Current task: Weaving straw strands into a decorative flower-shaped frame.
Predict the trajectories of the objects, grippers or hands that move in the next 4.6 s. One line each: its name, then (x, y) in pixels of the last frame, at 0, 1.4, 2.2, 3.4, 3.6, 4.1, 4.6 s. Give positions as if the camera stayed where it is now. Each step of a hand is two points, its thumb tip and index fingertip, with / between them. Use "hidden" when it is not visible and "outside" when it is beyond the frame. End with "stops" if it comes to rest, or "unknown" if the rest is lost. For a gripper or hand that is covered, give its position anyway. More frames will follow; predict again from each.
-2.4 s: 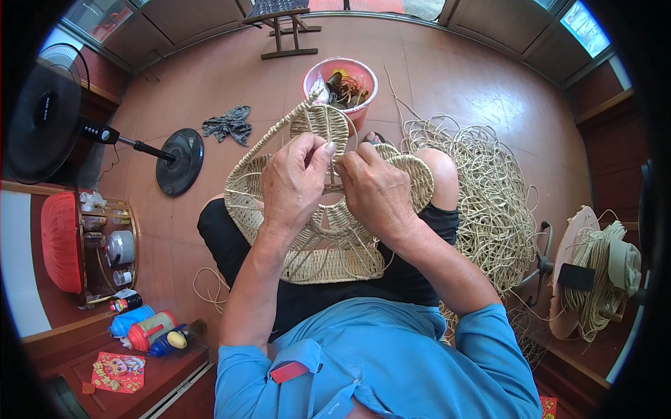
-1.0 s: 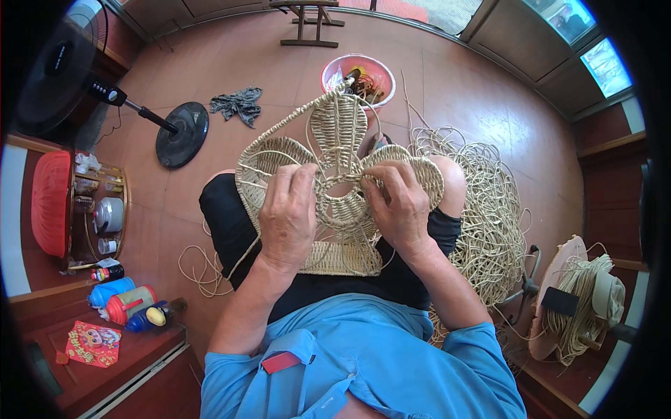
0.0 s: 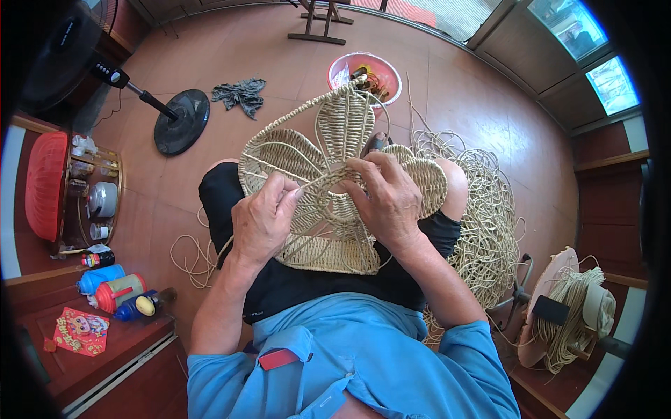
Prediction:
long straw strand: (309, 185) (272, 118) (293, 117) (249, 190) (303, 163) (196, 249) (296, 191)
left hand: (298, 189)/(292, 190) (237, 136)/(231, 131) (321, 152)/(309, 144) (199, 228)/(194, 220) (282, 189)/(279, 168) (139, 326)/(133, 325) (270, 229)/(263, 205)
right hand: (349, 183)/(354, 163) (332, 171)/(342, 167) (331, 180)/(337, 170) (332, 170)/(341, 171) (332, 168)/(343, 170) (328, 172)/(337, 170) (335, 170)/(338, 166)

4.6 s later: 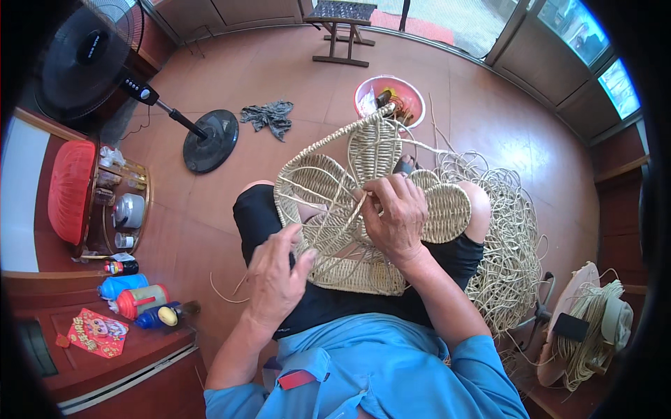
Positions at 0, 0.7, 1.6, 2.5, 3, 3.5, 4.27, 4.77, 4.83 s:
woven flower-shaped straw frame: (356, 209) (359, 209) (367, 211) (371, 215) (365, 211) (365, 211) (370, 209) stops
long straw strand: (327, 215) (207, 226) (339, 181) (381, 195) (447, 171) (420, 176) (441, 213) (504, 240) (505, 236)
left hand: (301, 251)/(296, 228) (140, 298)/(136, 297) (360, 206)/(363, 188) (370, 206)/(373, 189) (392, 193)/(388, 190) (397, 194)/(391, 192) (409, 208)/(405, 198) stops
right hand: (364, 195)/(368, 192) (365, 189)/(374, 182) (367, 174)/(374, 160) (402, 199)/(401, 176) (492, 171)/(505, 149) (433, 189)/(440, 166) (487, 198)/(482, 170) (579, 273)/(579, 274) (571, 276)/(570, 277)

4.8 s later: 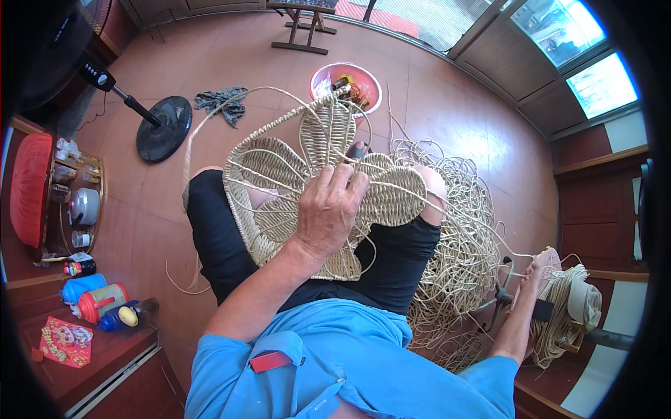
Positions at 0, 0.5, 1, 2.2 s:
long straw strand: (461, 222) (357, 166) (463, 221) (460, 211)
left hand: (359, 189)/(356, 184) (356, 190)/(352, 186) (359, 192)/(355, 188) (350, 172)/(347, 165)
right hand: (531, 260)/(530, 261) (361, 170)/(357, 162) (530, 294)/(528, 282) (542, 265)/(539, 264)

